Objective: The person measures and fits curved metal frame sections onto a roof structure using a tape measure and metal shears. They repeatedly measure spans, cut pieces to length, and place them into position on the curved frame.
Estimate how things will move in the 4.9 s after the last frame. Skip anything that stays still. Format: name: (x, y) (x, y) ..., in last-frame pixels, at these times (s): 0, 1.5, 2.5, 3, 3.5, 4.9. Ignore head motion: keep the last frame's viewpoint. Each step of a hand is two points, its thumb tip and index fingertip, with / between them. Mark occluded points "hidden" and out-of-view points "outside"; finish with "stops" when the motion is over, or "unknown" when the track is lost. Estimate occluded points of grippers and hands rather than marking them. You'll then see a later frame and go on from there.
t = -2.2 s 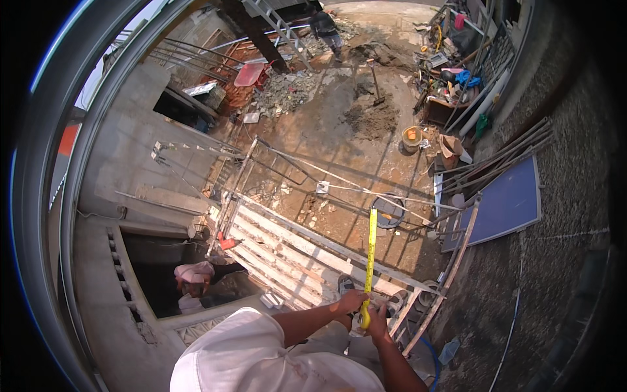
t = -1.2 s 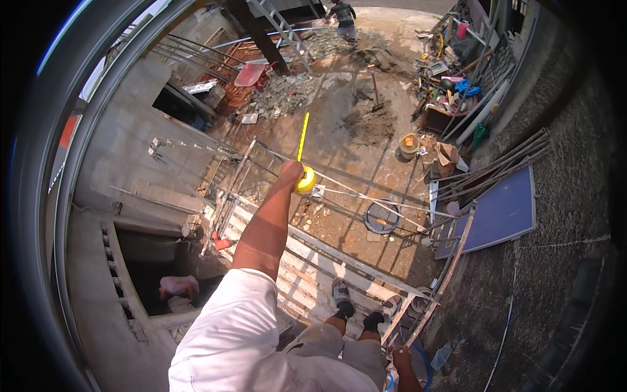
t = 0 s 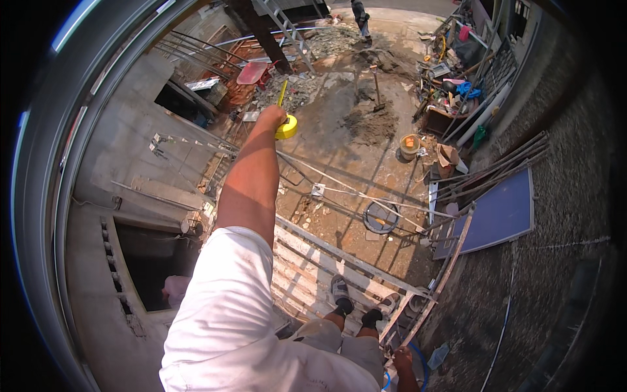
yellow tape measure: (286, 127) (300, 111) (280, 273) (279, 284) (268, 295) hidden
long silver metal batten: hidden hidden outside outside outside (545, 34)
left hand: (283, 116)/(280, 117) (295, 90)/(290, 86) (280, 273)/(280, 267) (280, 281)/(283, 277) (268, 294)/(268, 289) (308, 253)/(307, 248)
right hand: (394, 350)/(397, 349) (395, 351)/(394, 352) (427, 291)/(432, 285) unknown

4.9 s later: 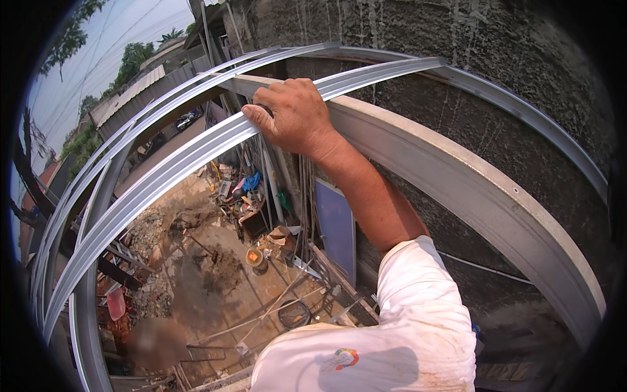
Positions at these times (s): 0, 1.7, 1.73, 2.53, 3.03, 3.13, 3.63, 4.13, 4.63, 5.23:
yellow tape measure: hidden outside outside outside outside outside outside (253, 325) (358, 296) (445, 293)
long silver metal batten: (211, 145) (108, 216) stops
left hand: (264, 372)/(260, 371) outside outside outside outside outside outside (232, 312)/(241, 308) (288, 235)/(305, 233) (367, 177)/(390, 171)
right hand: (245, 111)/(264, 107) (341, 312)/(341, 311) (342, 311)/(343, 312) (352, 309)/(353, 310) (296, 268)/(290, 261) (280, 244)/(272, 234) (246, 203)/(240, 177) (257, 347)/(240, 299) (353, 314)/(350, 259) (440, 322)/(451, 260)

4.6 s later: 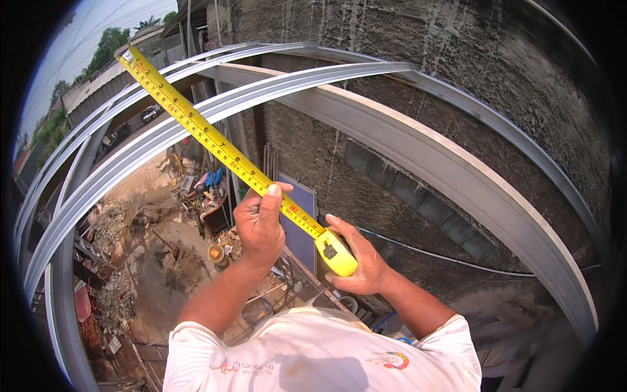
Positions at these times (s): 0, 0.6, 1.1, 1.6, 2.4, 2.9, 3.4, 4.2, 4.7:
yellow tape measure: (336, 254) (418, 241) (435, 126) (477, 93) (459, 90) (467, 97) (475, 119) stops
left hand: (275, 191)/(288, 193) (347, 141)/(365, 141) (239, 64)/(230, 46) (257, 39)/(258, 33) (262, 47)/(265, 42) (263, 59)/(267, 53) (257, 62)/(262, 53) (293, 98)/(299, 79) (290, 98)/(300, 81)
right hand: (330, 277)/(327, 221) (415, 274)/(418, 221) (429, 154)/(422, 119) (503, 133)/(467, 83) (465, 111)/(445, 87) (478, 121)/(454, 92) (496, 151)/(467, 105) (490, 158)/(468, 105) (491, 158)/(466, 106)

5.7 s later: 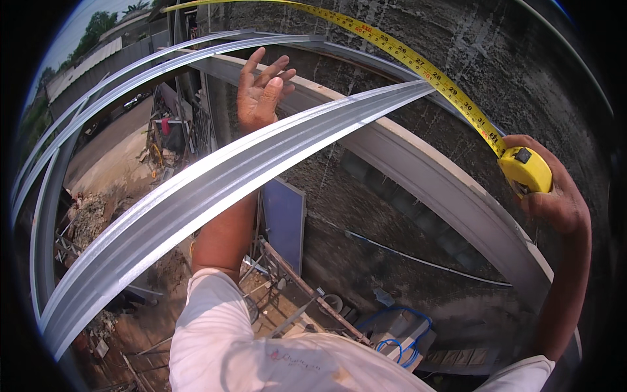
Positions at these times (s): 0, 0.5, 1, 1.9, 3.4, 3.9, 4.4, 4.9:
yellow tape measure: (525, 171) (429, 264) (356, 296) (271, 350) outside outside stops
short silver metal batten: hidden hidden hidden hidden (214, 315) (218, 317) (235, 324) (233, 367)
short silver metal batten: hidden hidden hidden hidden (215, 318) (219, 319) (237, 324) (236, 368)
left hand: (283, 80)/(268, 56) (249, 208)/(245, 189) (249, 280)/(242, 261) (278, 349)/(266, 343) outside outside (259, 386)/(245, 389) (237, 366)/(241, 371)
right hand: (533, 217)/(510, 152) (414, 288)/(440, 208) (342, 308)/(379, 247) (288, 349)/(283, 341) (237, 312)/(240, 298) (238, 315)/(241, 310) (277, 331)/(273, 325) (294, 347)/(286, 342)

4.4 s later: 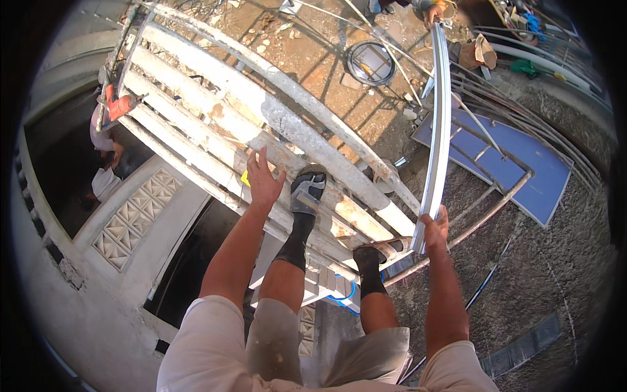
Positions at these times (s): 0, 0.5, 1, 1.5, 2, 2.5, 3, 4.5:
short silver metal batten: (441, 137) (332, 139) (260, 157) (256, 147) (268, 149) (279, 161) (413, 208) hidden
short silver metal batten: (437, 137) (329, 141) (260, 160) (256, 144) (267, 141) (283, 144) (323, 195) hidden
left hand: (284, 171)/(264, 146) (338, 151)/(317, 142) (251, 153)/(251, 156) (238, 146)/(240, 150) (224, 151)/(229, 152) (217, 159)/(224, 153) (319, 155)/(326, 146) unknown
right hand: (421, 216)/(428, 204) (399, 262)/(405, 243) (372, 195)/(364, 173) (358, 152)/(351, 137) (349, 151)/(345, 139) (368, 226)/(382, 206) (444, 282)/(462, 232) unknown

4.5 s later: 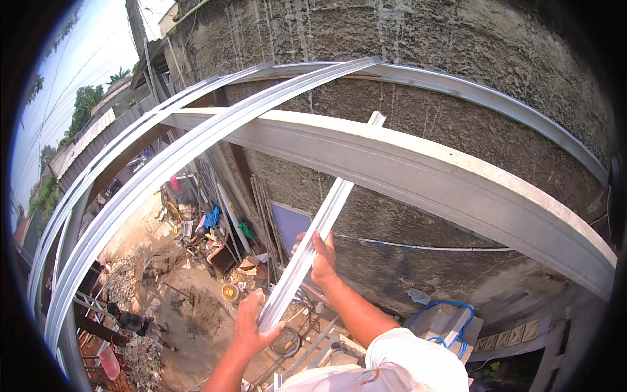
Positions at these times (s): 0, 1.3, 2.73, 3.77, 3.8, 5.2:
long silver metal batten: (176, 152) (177, 122) (128, 121) (144, 191) stops
short silver metal batten: (324, 220) (319, 171) (260, 266) (255, 154) (256, 154) (264, 107)
left hand: (281, 326)/(260, 295) (113, 185)/(114, 160) (87, 152)/(91, 125) (191, 305)/(159, 245) (192, 318)/(160, 259) (221, 118)/(212, 122)
right hand: (317, 232)/(313, 229) (349, 135)/(337, 132) (279, 317)/(279, 302) (186, 255)/(202, 215) (183, 248)/(201, 207) (346, 79)/(340, 78)

